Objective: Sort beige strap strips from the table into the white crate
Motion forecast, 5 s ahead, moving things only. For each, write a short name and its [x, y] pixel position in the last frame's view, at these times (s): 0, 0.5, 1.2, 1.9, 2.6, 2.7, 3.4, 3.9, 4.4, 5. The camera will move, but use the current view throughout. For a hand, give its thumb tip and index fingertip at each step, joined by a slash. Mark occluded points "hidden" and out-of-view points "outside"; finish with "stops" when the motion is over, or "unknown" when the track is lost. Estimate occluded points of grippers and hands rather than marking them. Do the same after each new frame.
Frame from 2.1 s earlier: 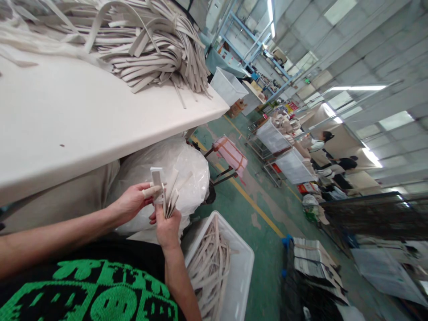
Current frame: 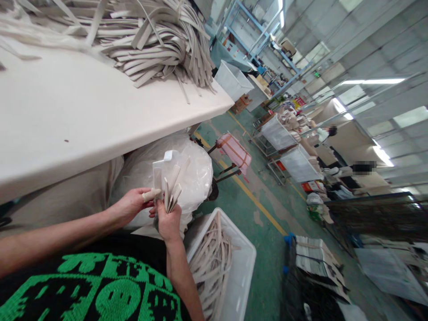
bunch of beige strap strips: [169, 197] [169, 197] [170, 200] [167, 198] [174, 196] [173, 198] [173, 200] [172, 200] [175, 198] [188, 210]
left hand: [165, 191]/[159, 200] [162, 183]/[161, 190] [164, 179]/[163, 186] [163, 179]/[160, 186] [169, 195]/[160, 206] [168, 192]/[160, 204] [168, 192]/[161, 202] [166, 189]/[167, 190] [175, 185]/[168, 191] [185, 164]/[183, 167]
right hand: [157, 197]/[150, 206] [157, 201]/[152, 208] [159, 201]/[154, 209] [154, 202]/[149, 207] [162, 196]/[155, 205] [161, 198]/[154, 207] [161, 200]/[156, 211] [161, 200]/[157, 207] [162, 198]/[157, 202] [177, 210]/[172, 214]

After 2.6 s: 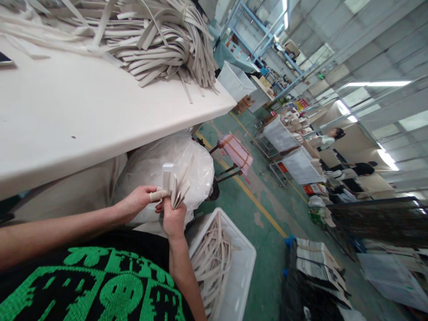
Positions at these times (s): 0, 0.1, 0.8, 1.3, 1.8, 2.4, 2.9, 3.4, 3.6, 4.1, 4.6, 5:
bunch of beige strap strips: [175, 194] [174, 196] [174, 198] [174, 199] [176, 196] [190, 208] [223, 222] [335, 298] [335, 312] [295, 287] [329, 299] outside
left hand: [171, 192]/[162, 203] [170, 190]/[162, 202] [169, 190]/[163, 200] [168, 187]/[169, 188] [177, 183]/[170, 189] [187, 162]/[185, 165] [221, 215]/[217, 213] [176, 205]/[174, 204] [180, 206]/[179, 203] [216, 271]/[221, 253] [202, 245]/[209, 236] [180, 202]/[181, 195]
right hand: [164, 194]/[157, 203] [162, 196]/[156, 204] [163, 198]/[158, 209] [163, 197]/[159, 205] [164, 196]/[159, 200] [178, 208]/[174, 212] [208, 217]/[206, 222] [333, 276]/[326, 271] [338, 288]/[326, 281] [299, 273]/[284, 261] [340, 281]/[330, 271] [330, 316]/[325, 305]

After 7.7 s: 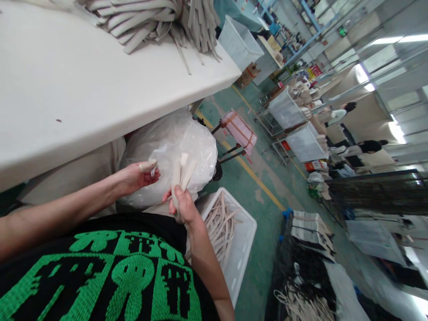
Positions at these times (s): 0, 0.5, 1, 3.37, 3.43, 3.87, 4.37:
bunch of beige strap strips: [179, 185] [173, 198] [178, 191] [211, 215] [212, 214] [208, 206] [198, 201]
translucent plastic strip: hidden hidden hidden [202, 197] [203, 198] [191, 204] [186, 202]
left hand: [160, 164]/[156, 168] [167, 163]/[165, 170] [171, 177]/[167, 182] [203, 202]/[212, 203] [203, 207]/[212, 210] [198, 193]/[202, 193] [212, 171]/[210, 173]
right hand: [176, 184]/[166, 195] [162, 203]/[162, 216] [169, 198]/[167, 207] [198, 209]/[192, 212] [199, 208]/[192, 211] [197, 207]/[192, 207] [188, 196]/[188, 207]

